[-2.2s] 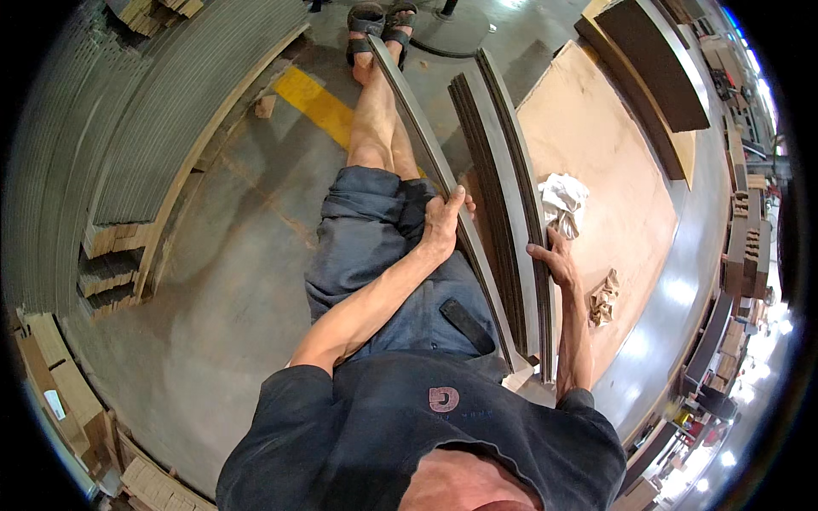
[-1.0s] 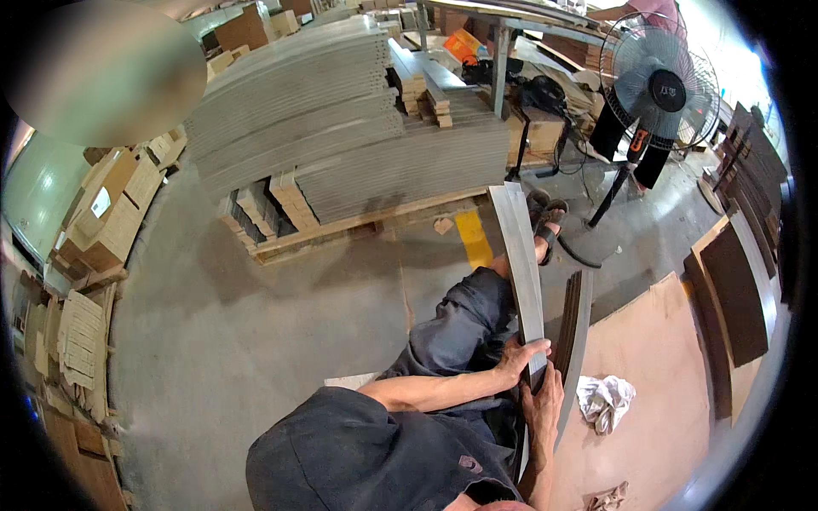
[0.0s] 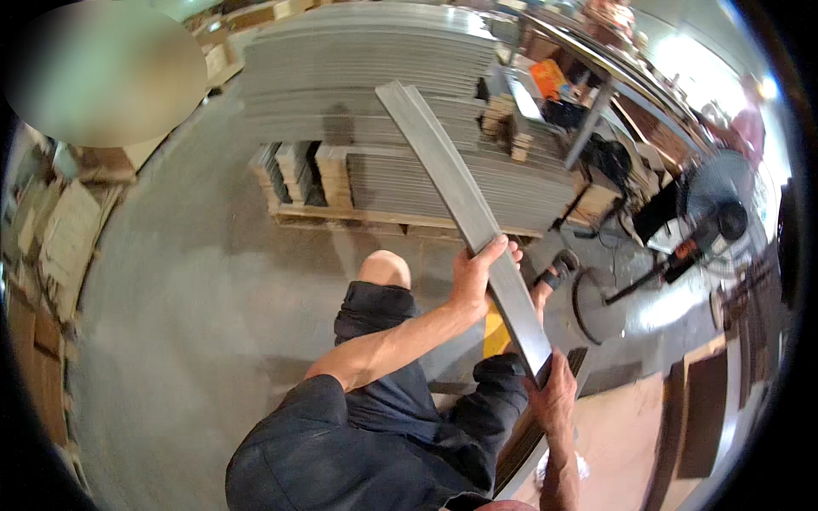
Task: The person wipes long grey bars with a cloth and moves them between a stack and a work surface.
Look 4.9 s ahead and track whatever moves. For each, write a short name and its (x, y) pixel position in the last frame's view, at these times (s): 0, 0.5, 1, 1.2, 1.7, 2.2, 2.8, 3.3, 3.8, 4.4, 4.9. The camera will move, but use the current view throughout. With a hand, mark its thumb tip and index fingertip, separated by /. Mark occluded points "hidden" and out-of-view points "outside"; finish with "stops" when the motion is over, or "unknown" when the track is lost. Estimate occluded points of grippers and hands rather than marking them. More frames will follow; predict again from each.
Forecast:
bundle of long grey bars: (478, 224) (378, 120) (341, 111) (342, 113) (357, 115) (379, 110) hidden hidden hidden hidden hidden
bundle of long grey bars: (534, 441) (534, 441) (534, 441) (534, 441) (534, 441) (534, 441) (534, 441) (537, 438) (540, 441) (585, 319) (518, 219)
left hand: (504, 240)/(505, 240) (407, 151)/(405, 154) (421, 155)/(415, 160) (416, 156)/(411, 162) (417, 161)/(413, 166) (409, 165)/(408, 164) (441, 163)/(446, 163) (468, 183)/(468, 181) (476, 199)/(476, 194) (565, 319)/(570, 309) (529, 243)/(542, 242)
right hand: (528, 381)/(553, 347) (494, 190)/(492, 153) (432, 139)/(423, 110) (435, 137)/(428, 115) (431, 129)/(431, 107) (410, 127)/(412, 123) (592, 360)/(598, 360) (512, 457)/(546, 458) (521, 462)/(534, 464) (545, 405)/(561, 385) (527, 334)/(552, 293)

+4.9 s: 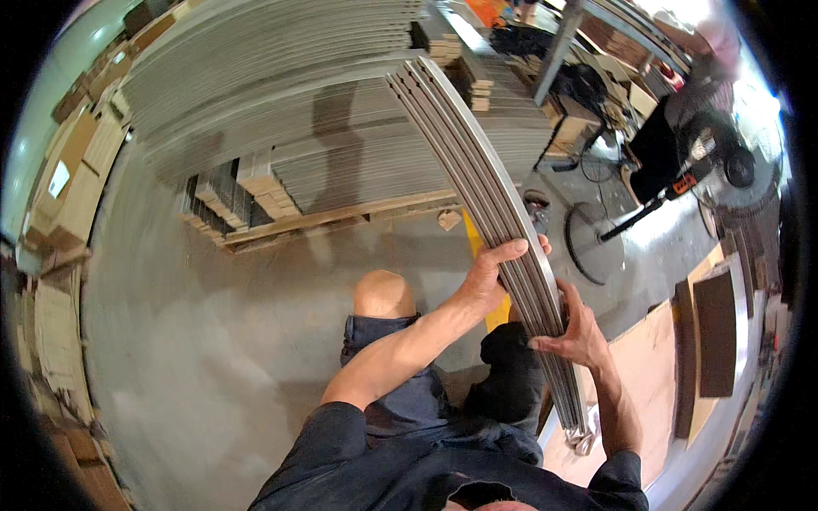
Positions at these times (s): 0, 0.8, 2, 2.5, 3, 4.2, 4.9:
bundle of long grey bars: (509, 230) (292, 87) (273, 76) hidden hidden hidden hidden
bundle of long grey bars: hidden hidden hidden (573, 365) (538, 409) (551, 386) (496, 227)
left hand: (524, 246)/(538, 231) (360, 195)/(362, 179) (365, 207)/(360, 189) (406, 190)/(413, 180) (446, 211)/(447, 205) (493, 252)/(485, 240) (516, 269)/(531, 253)
right hand: (535, 343)/(556, 284) (401, 130)/(386, 81) (303, 76)/(303, 71) (580, 283)/(583, 277) (523, 436)/(549, 431) (531, 410)/(545, 405) (524, 359)/(551, 316)

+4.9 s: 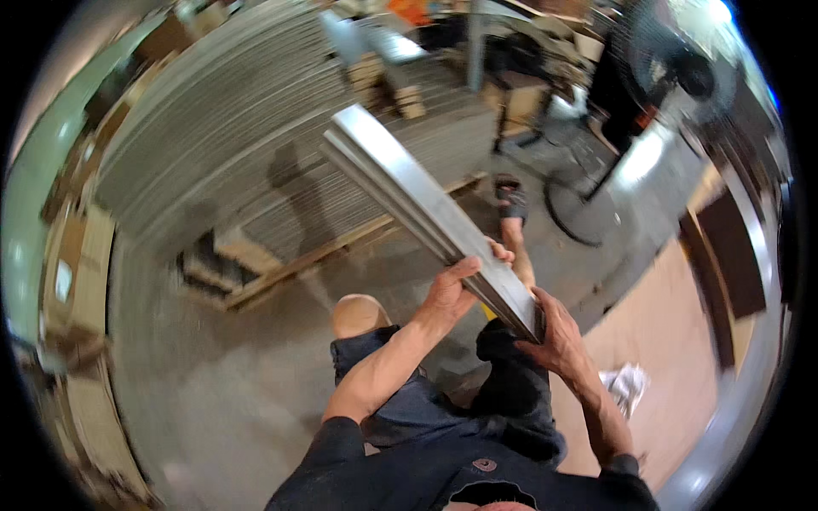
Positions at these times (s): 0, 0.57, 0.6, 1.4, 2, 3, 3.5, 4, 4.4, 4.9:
bundle of long grey bars: (445, 230) (297, 240) (290, 243) (178, 195) (184, 183) hidden hidden hidden hidden hidden
left hand: (476, 264)/(491, 243) (346, 261)/(363, 228) (339, 262)/(356, 229) (332, 226)/(334, 212) (322, 247)/(315, 228) (418, 219)/(421, 207) (478, 216)/(476, 203) (446, 236)/(440, 221) (378, 226)/(375, 214) (384, 235)/(379, 223)
right hand: (519, 343)/(533, 295) (472, 304)/(465, 251) (468, 302)/(460, 249) (298, 150)/(271, 123) (260, 149)/(239, 127) (554, 289)/(556, 284) (528, 472)/(531, 474) (564, 493)/(574, 494) (600, 489)/(619, 494) (593, 465)/(599, 466)

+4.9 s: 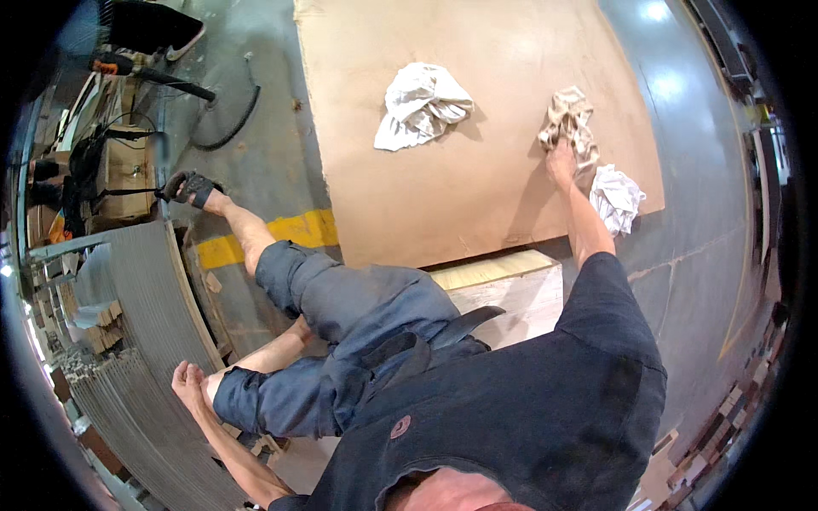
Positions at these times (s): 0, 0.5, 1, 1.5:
stained beige cloth: (569, 124) (459, 224) (458, 239) (205, 212)
left hand: (190, 365)/(186, 360) (196, 353)/(188, 344) (208, 350)/(194, 338) (202, 317)/(162, 288)
right hand: (550, 149)/(558, 140) (490, 251)/(484, 233) (458, 255)/(467, 235) (202, 207)/(200, 176)

